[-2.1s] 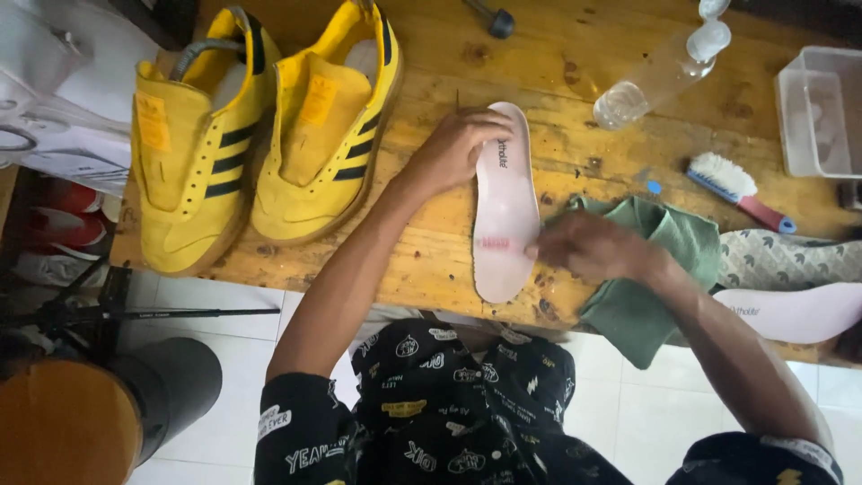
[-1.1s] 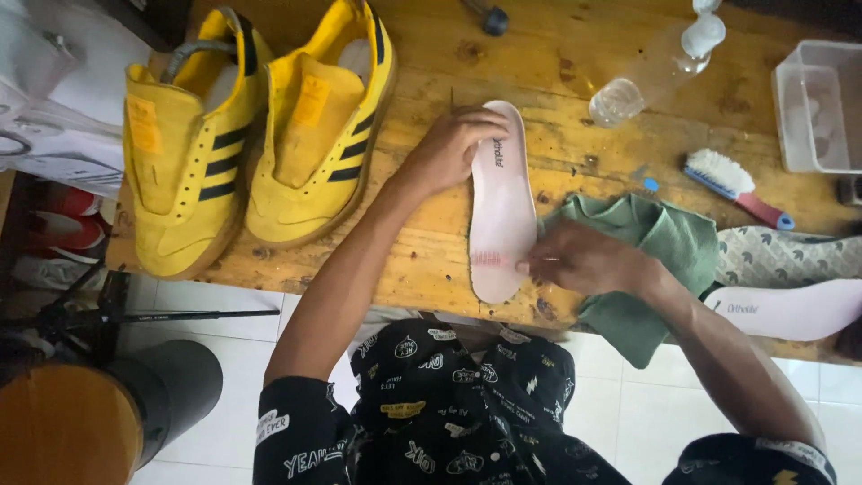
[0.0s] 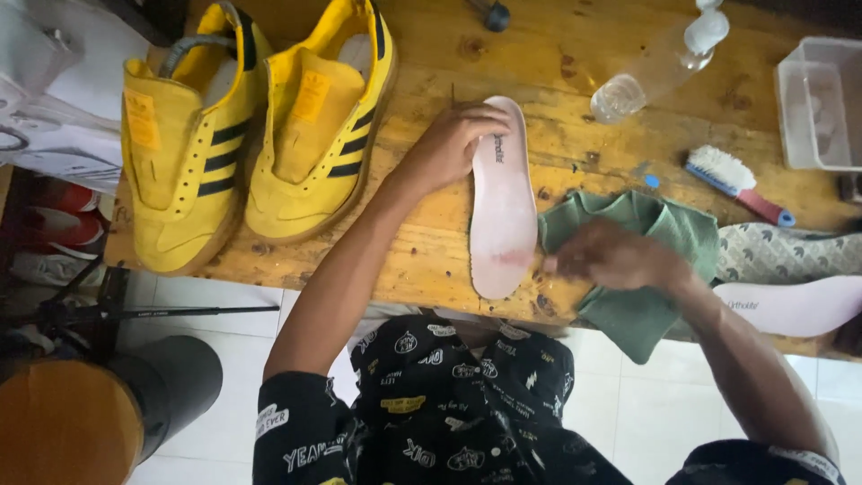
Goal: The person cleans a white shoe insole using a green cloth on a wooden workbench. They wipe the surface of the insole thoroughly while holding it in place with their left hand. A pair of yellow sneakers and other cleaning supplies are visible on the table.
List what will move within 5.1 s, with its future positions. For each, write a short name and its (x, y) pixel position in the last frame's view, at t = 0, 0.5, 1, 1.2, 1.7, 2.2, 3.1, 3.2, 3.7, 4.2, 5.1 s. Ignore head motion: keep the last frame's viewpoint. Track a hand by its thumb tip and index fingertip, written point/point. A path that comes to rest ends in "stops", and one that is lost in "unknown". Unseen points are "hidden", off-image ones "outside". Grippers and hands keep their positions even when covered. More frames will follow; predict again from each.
pink toothbrush: (563, 265) (557, 265) (535, 259) (550, 240) (569, 209) (552, 190) (540, 232) (552, 201) (554, 192) (570, 223) (550, 244)
right hand: (561, 267)/(564, 278) (569, 269)/(552, 267) (530, 241)/(536, 246) (533, 244)/(545, 257) (563, 221)/(568, 233) (543, 209)/(541, 204) (539, 239)/(536, 245) (532, 221)/(537, 226) (545, 213)/(545, 219) (564, 227)/(565, 239) (544, 233)/(545, 241)

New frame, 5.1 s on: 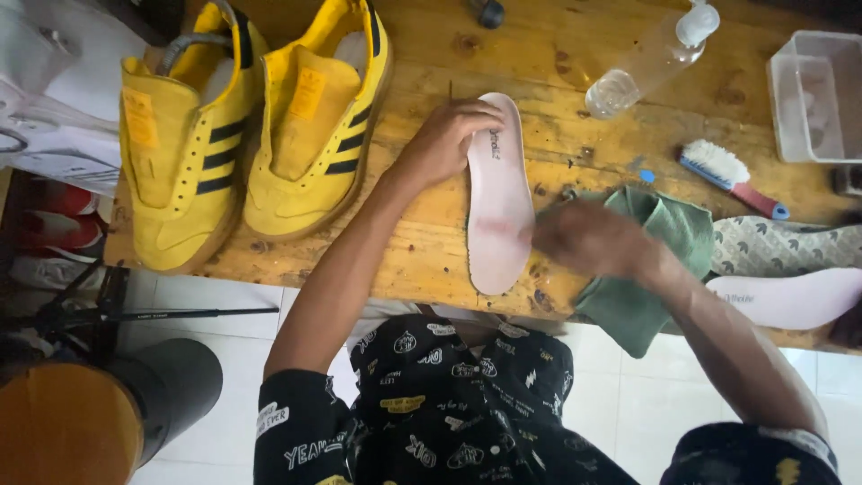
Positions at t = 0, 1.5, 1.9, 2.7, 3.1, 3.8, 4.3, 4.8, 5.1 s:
pink toothbrush: (547, 238) (574, 196) (698, 179) stops
green cloth: (640, 267) (640, 267) (640, 267) (634, 271) (595, 238) (571, 227) (576, 249) (591, 241) (593, 229)
right hand: (541, 227)/(542, 236) (557, 212)/(565, 209) (696, 189)/(687, 163) (594, 239)/(588, 222) (527, 177)/(522, 159) (488, 220)/(465, 221) (499, 261)/(486, 254) (530, 168)/(526, 150) (512, 170)/(500, 165)

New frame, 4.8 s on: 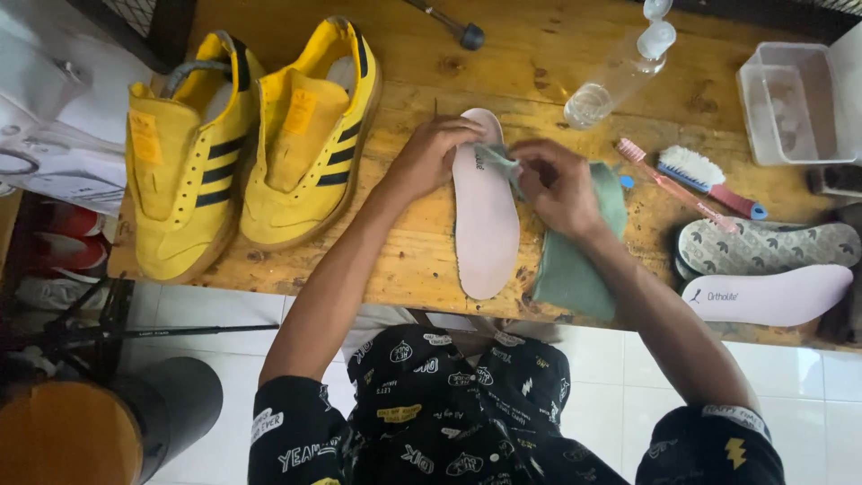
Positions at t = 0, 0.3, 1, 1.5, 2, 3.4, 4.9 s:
green cloth: (571, 240) (573, 231) (578, 243) (584, 235) (577, 246) (571, 258) (578, 270)
left hand: (451, 144)/(486, 144) (452, 140)/(486, 142) (450, 145)/(486, 147) (450, 146)/(484, 142) (449, 146)/(484, 148) (492, 144)/(517, 132) (512, 184)/(538, 163)
right hand: (513, 174)/(508, 157) (497, 177)/(485, 172) (521, 252)/(513, 254) (518, 206)/(503, 204) (533, 266)/(520, 265) (523, 174)/(519, 162) (531, 190)/(529, 192)

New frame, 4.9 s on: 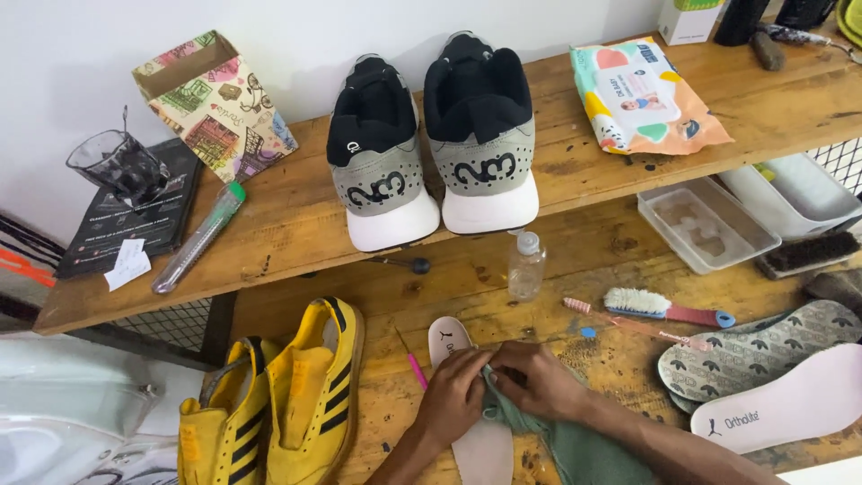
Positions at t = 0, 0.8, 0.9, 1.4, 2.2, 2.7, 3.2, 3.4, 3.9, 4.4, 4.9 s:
green cloth: (572, 439) (572, 441) (570, 442) (575, 438) (571, 443) (568, 441) (558, 429) (561, 436) (566, 443) (564, 440) (552, 426)

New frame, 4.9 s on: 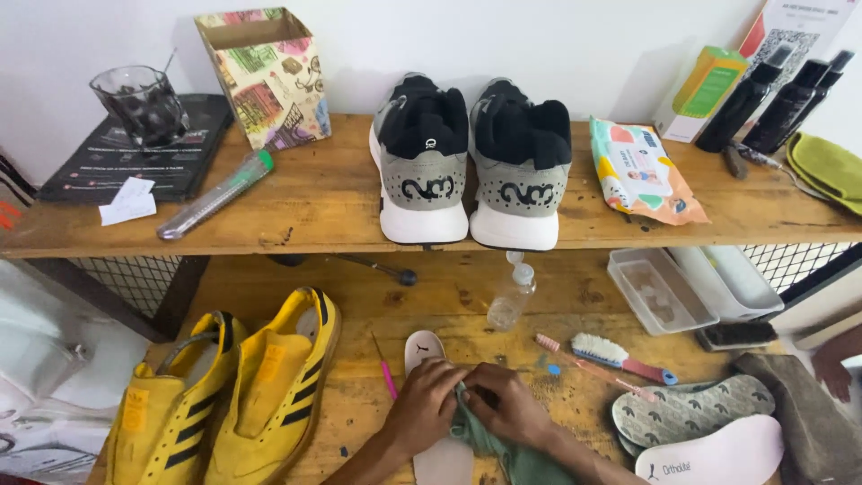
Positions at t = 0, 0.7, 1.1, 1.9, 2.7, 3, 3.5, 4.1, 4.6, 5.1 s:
green cloth: (516, 451) (521, 460) (525, 462) (528, 470) (529, 468) (530, 467) (524, 459) stops

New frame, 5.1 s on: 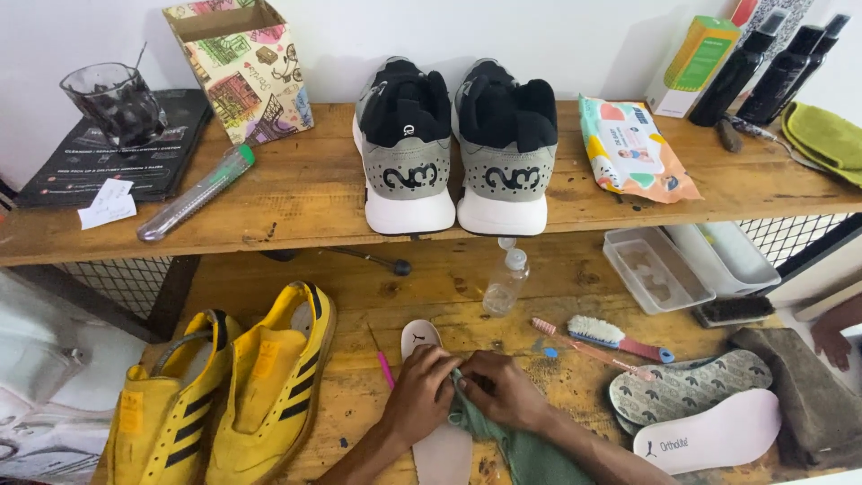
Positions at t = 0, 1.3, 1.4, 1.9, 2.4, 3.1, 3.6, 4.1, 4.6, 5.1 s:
left hand: (451, 378)/(463, 359) (445, 363)/(452, 350) (444, 362)/(451, 347) (450, 365)/(452, 350) (448, 367)/(454, 351) stops

